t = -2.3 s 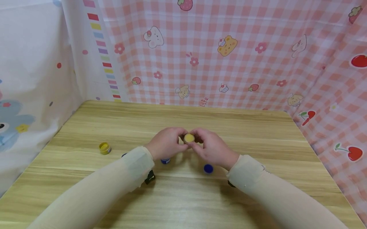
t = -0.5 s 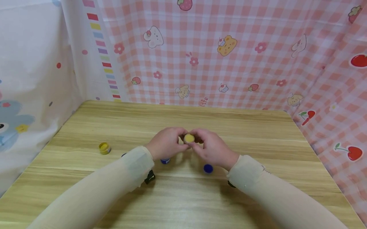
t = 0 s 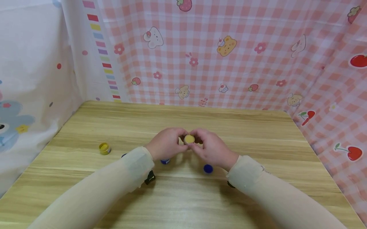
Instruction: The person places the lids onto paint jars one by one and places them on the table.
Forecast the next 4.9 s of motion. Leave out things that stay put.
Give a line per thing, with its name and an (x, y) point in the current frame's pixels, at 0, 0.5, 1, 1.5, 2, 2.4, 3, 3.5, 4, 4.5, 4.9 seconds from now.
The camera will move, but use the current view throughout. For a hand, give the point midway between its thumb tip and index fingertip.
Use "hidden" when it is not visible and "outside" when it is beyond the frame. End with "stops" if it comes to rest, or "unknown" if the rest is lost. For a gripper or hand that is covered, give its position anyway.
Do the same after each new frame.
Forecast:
small yellow paint jar: (189, 141) (189, 141) (189, 141) (188, 141) (189, 141) (188, 142) (188, 142) (188, 142) (185, 141) (169, 138) (167, 140)
yellow jar lid: (189, 139) (190, 139) (189, 139) (189, 139) (189, 139) (189, 139) (189, 140) (189, 139) (185, 138) (170, 135) (168, 137)
left hand: (189, 142) (189, 142) (189, 142) (189, 142) (189, 142) (189, 142) (189, 143) (188, 142) (185, 142) (172, 140) (169, 141)
right hand: (186, 139) (186, 139) (186, 139) (187, 140) (186, 139) (186, 139) (186, 139) (186, 140) (188, 136) (201, 131) (206, 130)

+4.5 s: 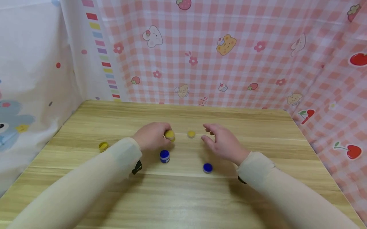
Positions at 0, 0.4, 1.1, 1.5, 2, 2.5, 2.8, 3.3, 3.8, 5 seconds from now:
left hand: (171, 139) (169, 140) (168, 143) (168, 143) (167, 143) (161, 134) (148, 128) (121, 131) (126, 143) (132, 159)
right hand: (201, 130) (206, 129) (209, 130) (207, 131) (202, 140) (203, 163) (204, 167) stops

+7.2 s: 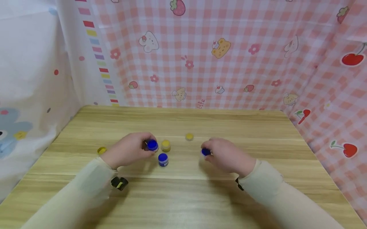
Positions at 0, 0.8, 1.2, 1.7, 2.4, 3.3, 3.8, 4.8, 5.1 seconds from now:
small blue paint jar: (153, 146) (183, 145) (186, 145) (187, 145) stops
blue jar lid: (206, 152) (191, 140) stops
left hand: (156, 148) (186, 147) (187, 149) (189, 149) stops
right hand: (202, 154) (188, 141) (186, 139) (186, 141) stops

